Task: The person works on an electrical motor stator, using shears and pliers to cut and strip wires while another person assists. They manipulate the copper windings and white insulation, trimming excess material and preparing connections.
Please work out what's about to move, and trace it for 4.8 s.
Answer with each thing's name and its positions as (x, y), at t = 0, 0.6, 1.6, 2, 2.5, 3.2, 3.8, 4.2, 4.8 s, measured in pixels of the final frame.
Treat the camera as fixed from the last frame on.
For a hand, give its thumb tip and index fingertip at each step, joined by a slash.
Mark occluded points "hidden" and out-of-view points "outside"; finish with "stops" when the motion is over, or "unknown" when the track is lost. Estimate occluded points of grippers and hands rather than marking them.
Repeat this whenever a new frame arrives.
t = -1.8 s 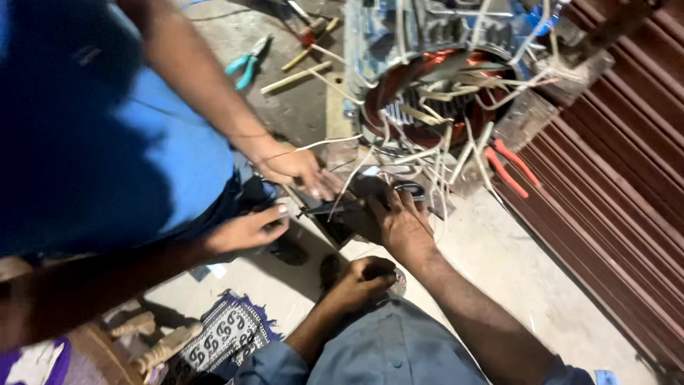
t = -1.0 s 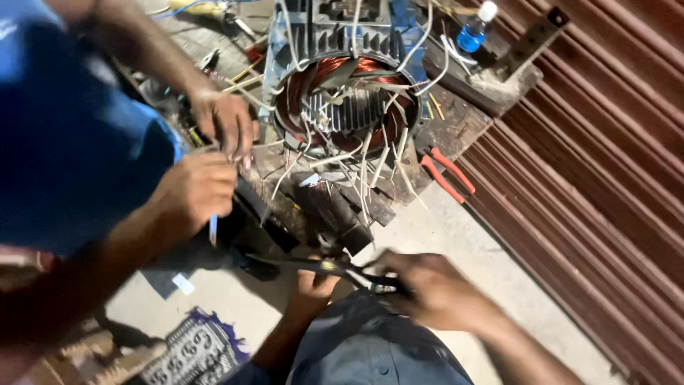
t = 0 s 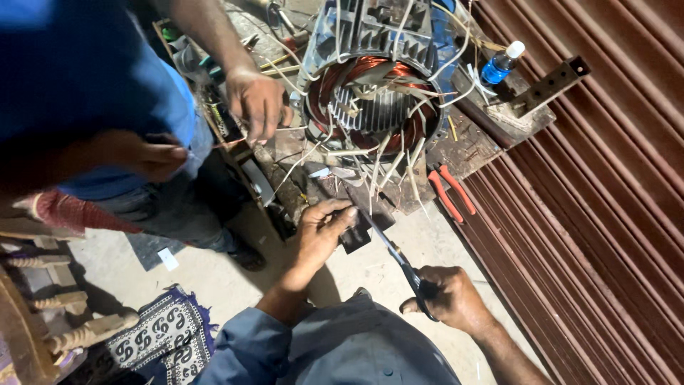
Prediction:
large black-handled shears: (395, 251) (430, 266) (439, 265) (439, 266) (430, 259) (415, 238) (473, 225) (473, 153) (470, 139)
loose length of white cord: (348, 212) (369, 238) (380, 237) (379, 235) (367, 235) (371, 200) hidden hidden (379, 181)
left hand: (352, 213)/(352, 207) (375, 216)/(383, 216) (377, 217)/(388, 213) (381, 205)/(389, 201) (378, 220)/(383, 198) (371, 199)/(364, 179) (365, 178)/(373, 164) (398, 158)/(410, 144) (381, 131)/(384, 128)
right hand: (404, 309)/(424, 290) (437, 330)/(446, 293) (446, 325)/(450, 296) (447, 327)/(451, 296) (443, 317)/(447, 283) (425, 290)/(445, 275) (473, 284)/(468, 261) (419, 215)/(430, 203) (408, 192)/(419, 182)

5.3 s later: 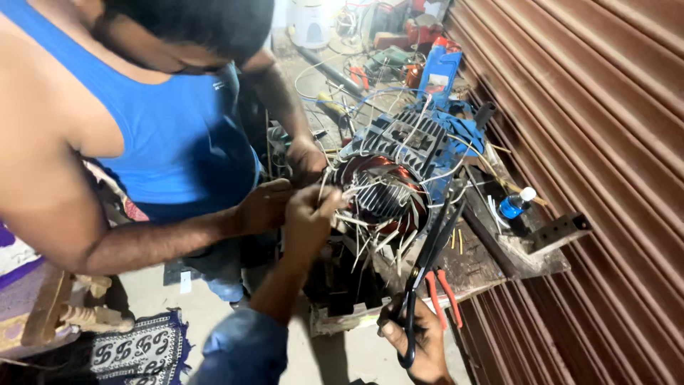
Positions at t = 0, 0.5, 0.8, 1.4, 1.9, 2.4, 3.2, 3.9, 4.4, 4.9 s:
large black-handled shears: (417, 273) (383, 314) (364, 314) (339, 277) (339, 275) (338, 275) (338, 274) (345, 270) (343, 272) (339, 270)
loose length of white cord: (322, 195) (265, 214) (224, 228) (239, 228) (232, 227) (238, 227) (246, 228) (241, 247) (274, 257) (302, 265)
left hand: (338, 194)/(342, 199) (306, 213)/(311, 199) (306, 212)/(314, 203) (307, 215)/(317, 200) (301, 217)/(313, 203) (302, 217)/(312, 206) (312, 215)/(320, 205) (323, 208)/(316, 207) (320, 212)/(323, 210) (322, 207)/(324, 211)
right hand: (385, 326)/(389, 317) (363, 373)/(375, 365) (348, 376)/(359, 371) (339, 323)/(337, 325) (340, 322)/(336, 324) (339, 322)/(334, 323) (337, 323)/(334, 323) (349, 313)/(340, 320) (352, 320)/(339, 318) (328, 324)/(333, 319)

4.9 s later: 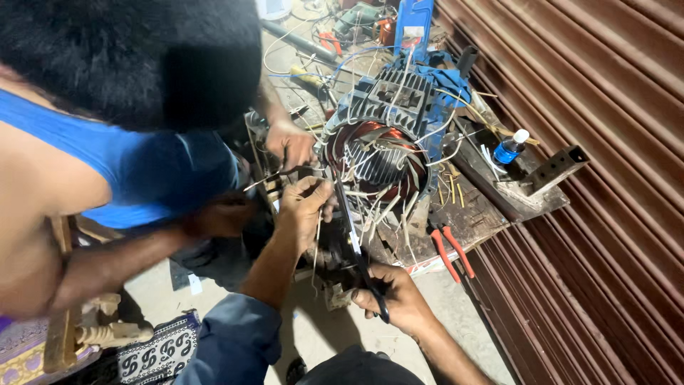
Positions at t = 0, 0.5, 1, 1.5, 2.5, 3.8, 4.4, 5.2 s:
large black-handled shears: (356, 244) (354, 251) (357, 253) (390, 250) (373, 221) (371, 219) (369, 219) (366, 221)
loose length of white cord: (317, 244) (317, 247) (306, 242) (286, 246) (279, 250) hidden hidden (284, 225)
left hand: (329, 183)/(331, 186) (322, 189)/(326, 192) (312, 182)/(318, 189) (349, 144)/(367, 133) (358, 123)/(366, 123) (360, 122)/(368, 125) (360, 135)/(356, 138) (351, 146)/(352, 119)
right hand: (354, 297)/(356, 293) (341, 302)/(361, 283) (354, 312)/(374, 296) (388, 308)/(384, 299) (377, 262)/(364, 269) (371, 264)/(363, 271) (369, 262)/(362, 271) (370, 273)/(358, 272)

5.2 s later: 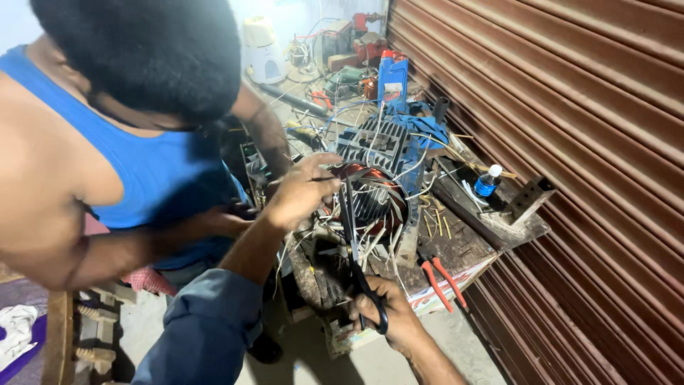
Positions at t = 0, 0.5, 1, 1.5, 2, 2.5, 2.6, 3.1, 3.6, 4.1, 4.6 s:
large black-handled shears: (354, 251) (355, 247) (392, 265) (375, 252) (369, 259) stops
loose length of white cord: (280, 262) (279, 259) (288, 275) (300, 295) (317, 313) (332, 302) (332, 297) (319, 306) hidden hidden hidden
left hand: (336, 185)/(336, 162) (337, 175)/(332, 160) (385, 170)/(390, 163) (352, 183)/(357, 180) (358, 209)/(351, 199) (364, 202)/(360, 195) (358, 201)/(355, 198) (342, 211)/(339, 203) (337, 219)/(334, 213) stops
right hand: (360, 299)/(352, 301) (354, 299)/(363, 301) (446, 306)/(388, 319) (371, 309)/(372, 304) (363, 311)/(378, 299) (395, 299)/(373, 303) (397, 297)/(373, 299) (366, 307)/(376, 299) (365, 306)/(383, 297) stops

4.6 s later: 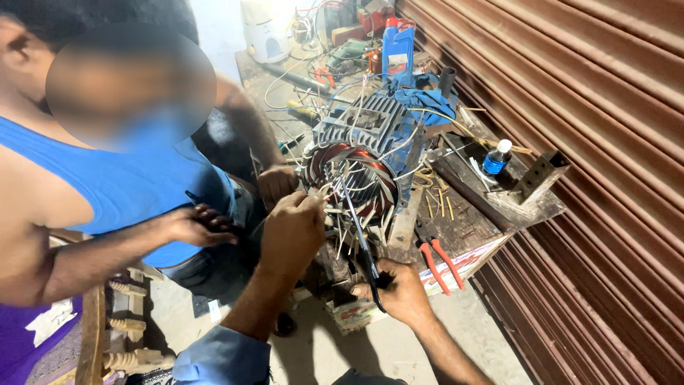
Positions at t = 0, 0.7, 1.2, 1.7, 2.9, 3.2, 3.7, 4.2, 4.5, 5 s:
large black-handled shears: (363, 244) (363, 243) (360, 244) (367, 245) (463, 242) (447, 214) (411, 208) (417, 191) stops
loose length of white cord: hidden hidden hidden (322, 271) (302, 304) (305, 341) (300, 266) (314, 259) (321, 253) (333, 241)
white-sleeved copper lead wire: hidden hidden hidden hidden hidden hidden (366, 226) (355, 214) (361, 214) (364, 208)
left hand: (321, 204)/(319, 197) (321, 198)/(317, 200) (320, 199)/(318, 205) (333, 206)/(334, 205) (319, 256)/(324, 259) (318, 282)/(322, 282) (321, 254)/(327, 247) (328, 212)/(339, 207) (335, 194)/(346, 198) (353, 209)/(357, 200)
right hand: (354, 293)/(372, 280) (354, 292)/(373, 282) (352, 295)/(372, 278) (369, 301)/(376, 288) (453, 260)/(463, 269) (456, 235)/(473, 237) (418, 208)/(420, 199) (347, 207)/(347, 190) (354, 207)/(357, 199) (360, 205)/(362, 199)

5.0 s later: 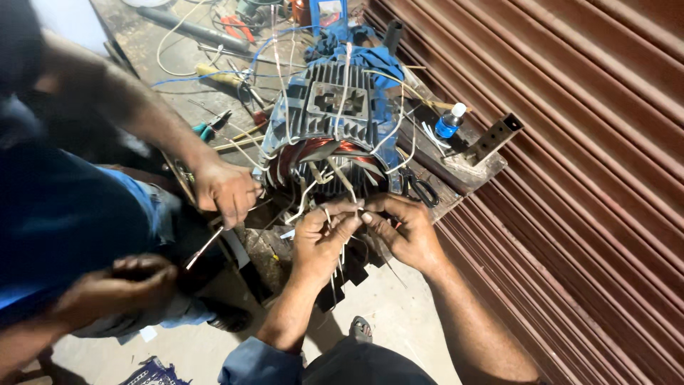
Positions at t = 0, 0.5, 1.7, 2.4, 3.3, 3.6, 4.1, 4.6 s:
loose length of white cord: (338, 262) (331, 205) (331, 206) hidden hidden (331, 198) (335, 195) (337, 254)
white-sleeved copper lead wire: (361, 214) (362, 202) (357, 200) (362, 213) (363, 216) (370, 212) stops
left hand: (354, 221)/(355, 209) (356, 207)/(347, 193) (350, 204)/(351, 199) (354, 199)/(356, 200) (354, 189)/(358, 195) (353, 190)/(354, 193) (355, 185)/(356, 189) (342, 167)/(352, 170)
right hand: (365, 217)/(365, 209) (381, 213)/(369, 192) (365, 200)/(363, 191) (367, 208)/(366, 200) (364, 212)/(377, 188) (380, 206)/(371, 201) (368, 200)/(364, 201) (369, 198)/(366, 200)

